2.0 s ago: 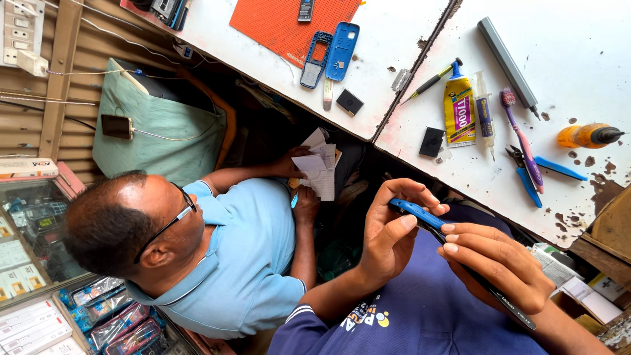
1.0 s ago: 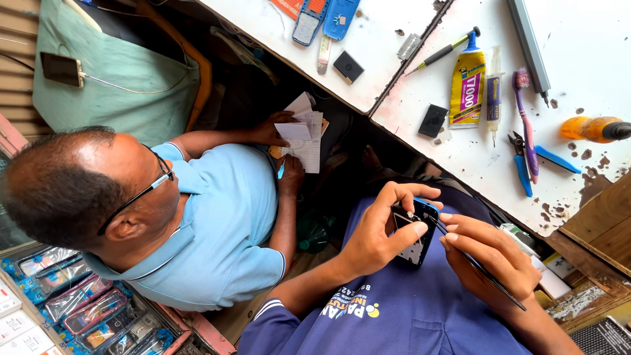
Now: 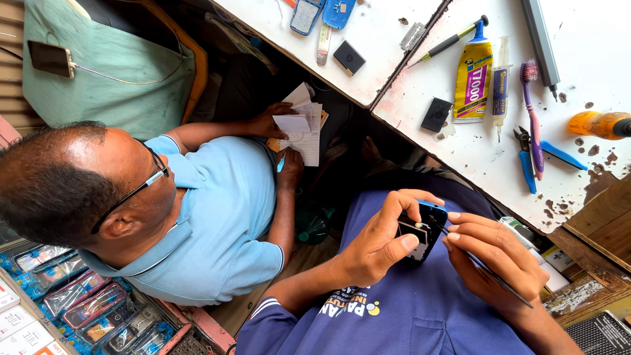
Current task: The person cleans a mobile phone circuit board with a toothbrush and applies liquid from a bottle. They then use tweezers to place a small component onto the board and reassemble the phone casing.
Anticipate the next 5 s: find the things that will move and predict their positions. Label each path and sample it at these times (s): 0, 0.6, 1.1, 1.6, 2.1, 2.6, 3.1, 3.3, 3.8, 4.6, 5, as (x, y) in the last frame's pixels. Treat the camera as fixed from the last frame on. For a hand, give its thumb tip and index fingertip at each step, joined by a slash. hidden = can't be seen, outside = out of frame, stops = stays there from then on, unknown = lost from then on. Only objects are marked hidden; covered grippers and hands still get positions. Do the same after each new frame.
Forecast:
black tweezers: (485, 267) (486, 267) (487, 266) (486, 269) (487, 270) (482, 270) (498, 256) (477, 248) (490, 241) (480, 229) (479, 230)
left hand: (413, 238)/(413, 220) (416, 238)/(414, 219) (413, 240)/(413, 221) (414, 237)/(414, 219) (415, 235)/(414, 219) (414, 238)/(414, 220) (409, 227)/(420, 215) (411, 230)/(427, 215) (414, 221)/(436, 205) (421, 226)/(434, 211) (414, 221)/(426, 208)
right hand: (444, 237)/(455, 231) (447, 238)/(462, 232) (449, 236)/(457, 229) (447, 241)/(456, 234) (448, 242)/(459, 236) (445, 240)/(454, 234) (467, 233)/(471, 227) (450, 238)/(453, 228) (450, 226)/(466, 213) (445, 226)/(453, 213) (450, 228)/(449, 216)

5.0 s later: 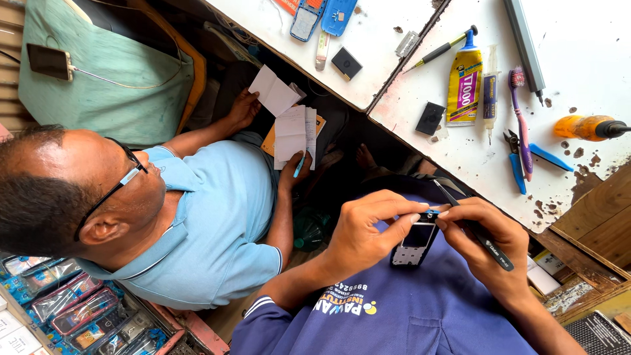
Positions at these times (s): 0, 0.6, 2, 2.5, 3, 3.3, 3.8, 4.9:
blue mobile phone body: (416, 238) (414, 236) (416, 238) (416, 234) (412, 221) (408, 208) (368, 163) (310, 175)
black tweezers: (474, 227) (466, 220) (465, 219) (461, 219) (459, 228) (455, 217) (472, 149) (479, 147)
left hand: (413, 216)/(424, 204) (398, 222)/(419, 195) (396, 231)/(419, 199) (398, 228)/(417, 188) (394, 248)/(398, 171) (396, 238)/(383, 162) (369, 191)/(339, 134) (299, 165)/(297, 139)
right hand: (446, 226)/(445, 214) (437, 234)/(442, 208) (443, 228)/(440, 210) (438, 229)/(438, 207) (427, 239)/(426, 208) (420, 233)/(422, 197) (463, 161)/(482, 156) (398, 148)/(400, 125)

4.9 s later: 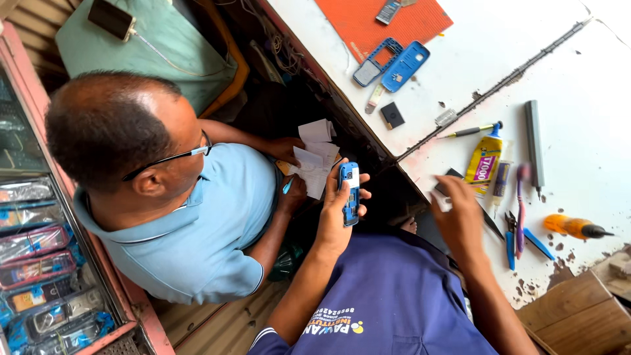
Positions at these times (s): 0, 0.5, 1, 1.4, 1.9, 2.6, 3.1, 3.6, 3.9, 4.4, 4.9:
blue mobile phone body: (348, 194) (344, 191) (341, 186) (350, 186) (375, 193) (390, 201) (393, 191) (415, 204) (414, 198) (420, 195) (424, 199)
black tweezers: (490, 221) (490, 221) (490, 221) (490, 221) (490, 221) (490, 221) (490, 221) (490, 221) (484, 213) (466, 241) (471, 251)
black phone battery: (391, 115) (391, 112) (405, 140) (413, 169) (397, 203) (386, 211) hidden hidden hidden hidden hidden
left hand: (344, 182)/(345, 160) (329, 175)/(341, 156) (327, 173)/(339, 153) (337, 171)/(350, 151) (365, 176)/(380, 158) (381, 182)/(396, 162) (394, 188)/(388, 158) (413, 223)/(409, 191) (411, 217)/(408, 185) (417, 217)/(412, 180) (419, 221)/(414, 184)
right hand: (427, 195)/(435, 177) (387, 126)/(401, 101) (395, 147)/(400, 139) (400, 176)/(404, 166) (395, 209)/(400, 197) (404, 206)/(403, 198) (392, 220)/(397, 189) (438, 231)/(442, 212) (495, 231)/(497, 214) (457, 243)/(467, 235) (445, 235)/(456, 231)

